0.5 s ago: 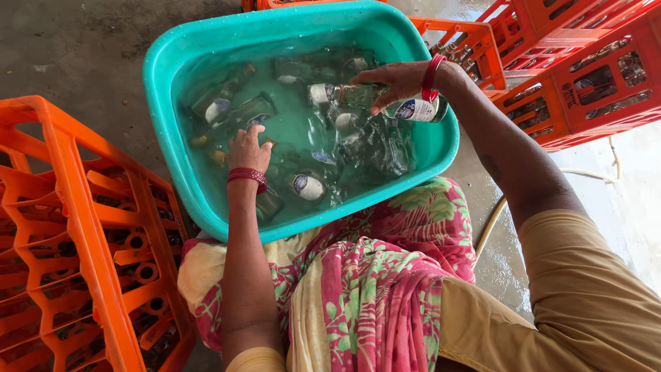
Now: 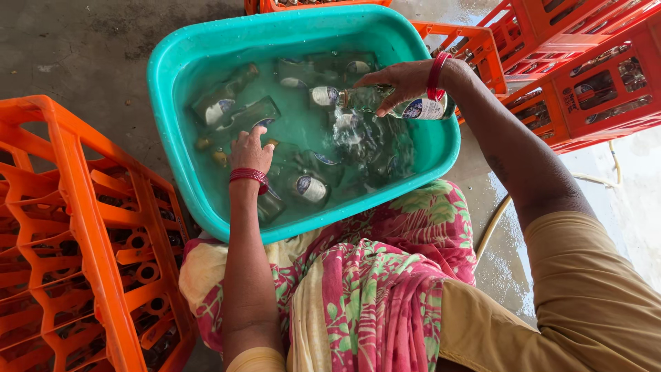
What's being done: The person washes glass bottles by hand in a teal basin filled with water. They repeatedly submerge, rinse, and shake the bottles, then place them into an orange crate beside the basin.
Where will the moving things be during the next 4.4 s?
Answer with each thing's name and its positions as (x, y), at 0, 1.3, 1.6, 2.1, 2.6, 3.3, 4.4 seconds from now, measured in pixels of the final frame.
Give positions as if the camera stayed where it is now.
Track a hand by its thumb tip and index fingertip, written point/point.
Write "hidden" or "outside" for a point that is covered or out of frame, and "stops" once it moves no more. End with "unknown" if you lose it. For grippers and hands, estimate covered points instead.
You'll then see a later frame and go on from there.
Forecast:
clear glass bottle with blue and white label: (396, 102) (396, 88) (395, 85) (392, 79) (390, 78) (392, 71) (378, 60)
left hand: (271, 147)/(262, 129) (273, 147)/(265, 130) (274, 147)/(266, 130) (275, 148)/(266, 130) (278, 148)/(269, 131) (280, 150)/(272, 134) (283, 150)/(275, 135)
right hand: (378, 119)/(353, 85) (378, 107)/(350, 75) (377, 104)/(349, 73) (373, 102)/(345, 69) (374, 101)/(345, 70) (375, 97)/(346, 67) (370, 93)/(333, 62)

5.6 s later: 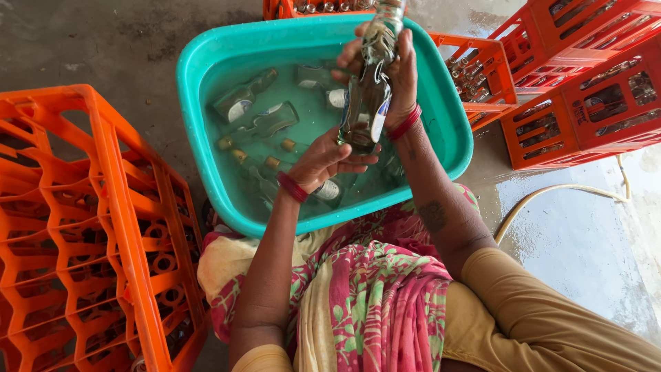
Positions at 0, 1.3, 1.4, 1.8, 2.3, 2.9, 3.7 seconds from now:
clear glass bottle with blue and white label: (372, 81) (359, 89) (355, 88) (346, 86) (348, 87) (333, 84) (320, 84)
left hand: (344, 145)/(363, 127) (342, 136)/(312, 114) (335, 134)/(309, 114) (325, 132)/(303, 113) (319, 129)/(298, 112) (321, 124)/(290, 96) (339, 125)/(300, 93)
right hand: (413, 33)/(360, 30) (420, 22)/(394, 38) (415, 23)/(389, 36) (406, 25)/(376, 35) (396, 36)/(373, 42) (348, 77)/(349, 34) (315, 102)/(328, 41)

